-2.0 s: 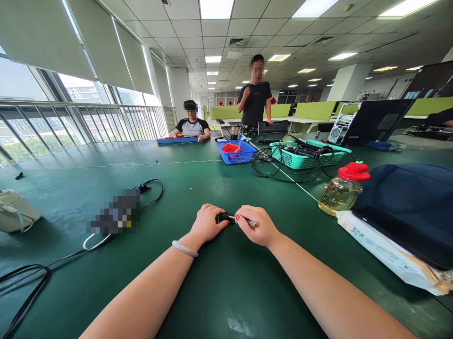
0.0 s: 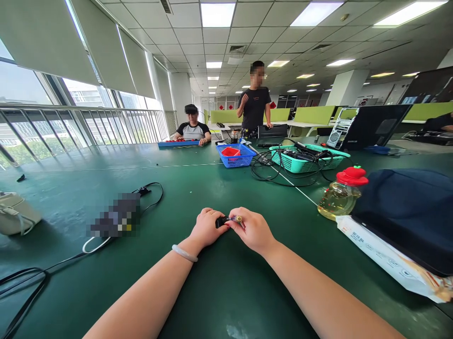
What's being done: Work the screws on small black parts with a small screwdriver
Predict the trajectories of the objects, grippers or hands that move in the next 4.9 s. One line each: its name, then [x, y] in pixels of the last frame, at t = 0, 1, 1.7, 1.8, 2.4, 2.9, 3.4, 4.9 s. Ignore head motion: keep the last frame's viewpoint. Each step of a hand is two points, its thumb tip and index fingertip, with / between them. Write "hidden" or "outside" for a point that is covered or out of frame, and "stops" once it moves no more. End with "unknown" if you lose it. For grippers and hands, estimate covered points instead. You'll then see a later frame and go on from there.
small silver screwdriver: [236, 219] [246, 209] [247, 208] [246, 207] stops
right hand: [229, 219]/[230, 220] [245, 202]/[245, 209] [245, 200]/[246, 204] [244, 200]/[246, 204] [244, 200]/[251, 194] [248, 199]/[250, 191] [248, 200]/[249, 189] [248, 198]/[252, 187]

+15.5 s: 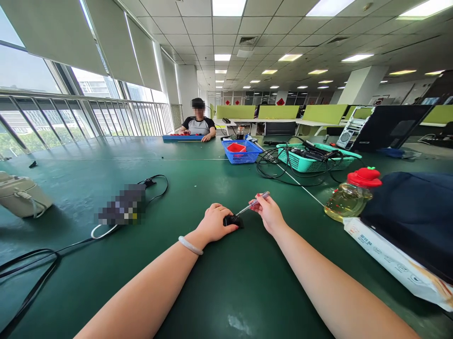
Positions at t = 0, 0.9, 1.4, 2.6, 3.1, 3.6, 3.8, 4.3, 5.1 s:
small silver screwdriver: [253, 204] [252, 203] [253, 204] [253, 202] [251, 208] [244, 227] [247, 226] [244, 231] [244, 232]
left hand: [237, 228]/[234, 219] [235, 227]/[237, 216] [234, 227]/[237, 215] [229, 221]/[232, 211] [230, 221]/[231, 209] [228, 221]/[230, 212] stops
right hand: [253, 193]/[257, 197] [253, 193]/[254, 197] [253, 193]/[254, 198] [255, 195]/[257, 198] [246, 200]/[251, 208] [232, 225]/[239, 234] [235, 223]/[239, 232] [231, 230]/[237, 236] [231, 227]/[238, 234]

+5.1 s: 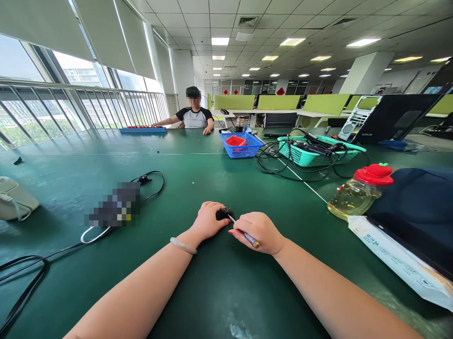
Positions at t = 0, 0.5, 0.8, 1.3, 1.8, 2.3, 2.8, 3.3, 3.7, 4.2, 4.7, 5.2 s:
small silver screwdriver: [245, 234] [250, 209] [253, 212] [253, 212] [254, 216] [240, 235] [253, 210] [245, 225] [245, 221] [247, 215] [248, 206] [250, 206]
left hand: [227, 220]/[228, 212] [228, 222]/[230, 212] [228, 223]/[230, 211] [228, 225]/[232, 210] [231, 227]/[233, 212] [226, 221]/[230, 208] [224, 223]/[227, 204] [225, 224]/[229, 205] [226, 223]/[229, 207] [226, 218]/[230, 202] [213, 209]/[220, 204] [217, 210]/[220, 205]
right hand: [232, 228]/[239, 236] [240, 208]/[242, 213] [249, 202]/[247, 217] [241, 204]/[246, 217] [241, 206]/[247, 223] [225, 235]/[237, 240] [247, 197]/[246, 215] [233, 222]/[233, 232] [235, 215]/[235, 228] [239, 208]/[238, 219] [243, 203]/[238, 204] [245, 203]/[238, 205]

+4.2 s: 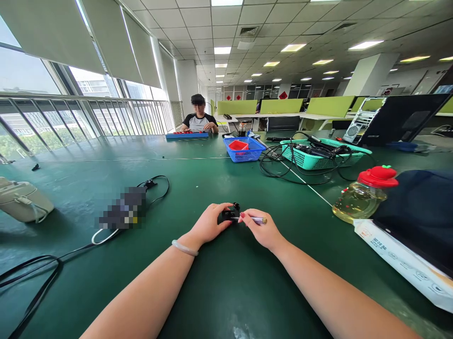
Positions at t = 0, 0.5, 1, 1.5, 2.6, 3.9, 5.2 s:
small silver screwdriver: [250, 218] [252, 210] [253, 209] [255, 212] [250, 214] [258, 209] [256, 208]
larger black plastic part: [226, 216] [229, 219] [229, 219] [229, 220] [228, 218] [228, 226] hidden
left hand: [229, 221]/[233, 206] [217, 212]/[224, 208] [220, 213]/[224, 209] [233, 225]/[235, 214] [231, 223]/[233, 210] [231, 229]/[233, 223] unknown
right hand: [242, 211]/[241, 222] [246, 207]/[241, 208] [248, 206]/[241, 208] [249, 205]/[242, 212] [244, 210]/[238, 213] [258, 200]/[248, 207] [256, 202]/[247, 208]

